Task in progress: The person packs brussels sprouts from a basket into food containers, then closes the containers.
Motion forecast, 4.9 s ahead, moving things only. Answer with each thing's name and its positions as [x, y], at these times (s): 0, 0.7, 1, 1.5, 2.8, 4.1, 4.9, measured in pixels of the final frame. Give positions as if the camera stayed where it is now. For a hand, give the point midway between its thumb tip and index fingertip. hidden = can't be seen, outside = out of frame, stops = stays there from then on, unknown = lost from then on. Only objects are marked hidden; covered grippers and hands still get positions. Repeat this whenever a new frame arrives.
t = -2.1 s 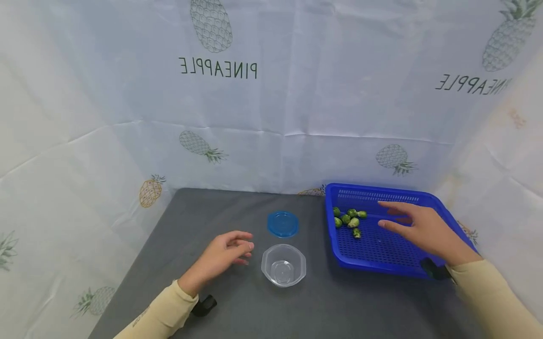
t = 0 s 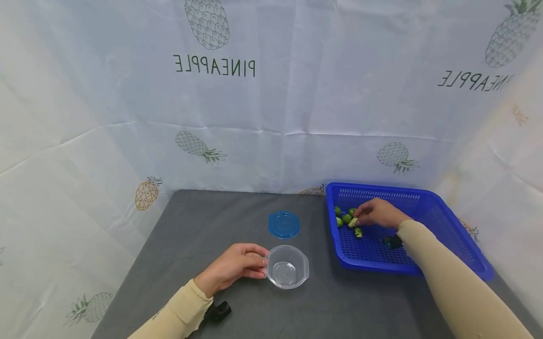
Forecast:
pale yellow-green brussels sprout: [354, 222] [347, 221] [320, 228] [287, 249] [277, 272] stops
right hand: [357, 224] [350, 221] [323, 230] [289, 251] [279, 265] [354, 219] [348, 221]

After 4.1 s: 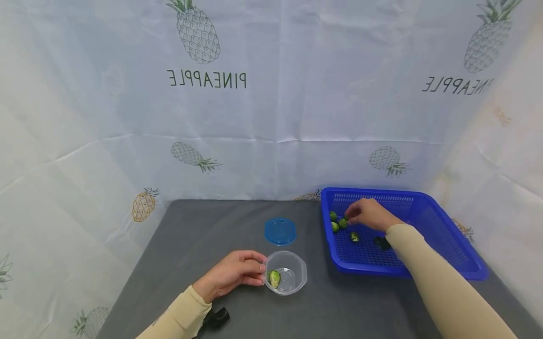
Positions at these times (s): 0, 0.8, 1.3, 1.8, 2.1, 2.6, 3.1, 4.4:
green brussels sprout: [343, 223] [342, 223] [344, 223] [350, 219] [336, 226] [289, 257] [283, 275] [282, 280]
right hand: [348, 222] [343, 225] [346, 225] [353, 222] [339, 230] [291, 262] [284, 279] [346, 216]

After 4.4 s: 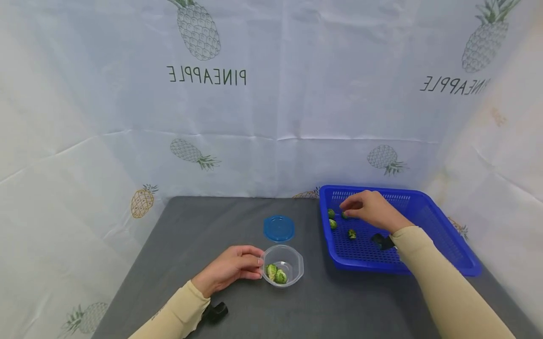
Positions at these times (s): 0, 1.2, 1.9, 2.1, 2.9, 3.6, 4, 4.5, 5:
round green brussels sprout: [345, 214] [345, 214] [346, 215] [349, 215] [327, 217] [280, 254] [278, 258] stops
right hand: [344, 214] [348, 215] [348, 217] [351, 217] [330, 222] [280, 260] [278, 264] [277, 261] [309, 236]

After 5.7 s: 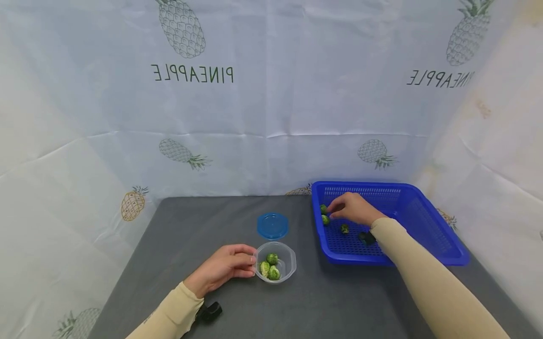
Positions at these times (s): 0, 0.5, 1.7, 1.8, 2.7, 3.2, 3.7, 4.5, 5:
light green brussels sprout: [325, 219] [324, 220] [331, 213] [333, 213] [281, 250] [278, 256] [278, 262] stops
right hand: [329, 217] [326, 220] [333, 217] [332, 216] [281, 257] [278, 262] [278, 262] [314, 219] [348, 203]

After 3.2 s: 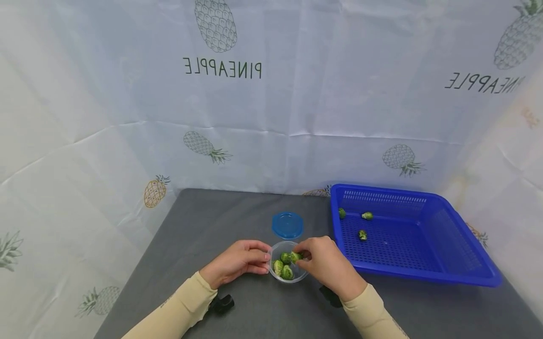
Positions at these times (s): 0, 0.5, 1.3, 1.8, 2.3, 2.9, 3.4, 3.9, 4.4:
small pale green brussels sprout: [367, 216] [367, 216] [367, 216] [367, 216] [368, 215] [368, 215] [367, 216] [363, 214] [319, 236]
right hand: [294, 263] [294, 262] [333, 223] [370, 208] [373, 216] [373, 217] [371, 218] [367, 216] [324, 239]

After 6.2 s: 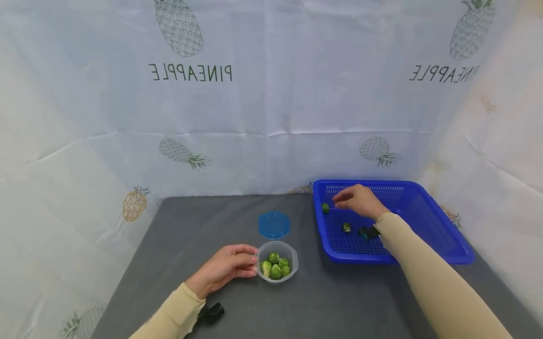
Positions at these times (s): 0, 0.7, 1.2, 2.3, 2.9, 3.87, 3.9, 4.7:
dark green brussels sprout: [326, 208] [326, 208] [325, 208] [330, 204] [321, 214] [265, 260] [266, 260] [264, 267]
right hand: [336, 205] [329, 205] [328, 208] [331, 205] [323, 217] [265, 265] [265, 266] [277, 252]

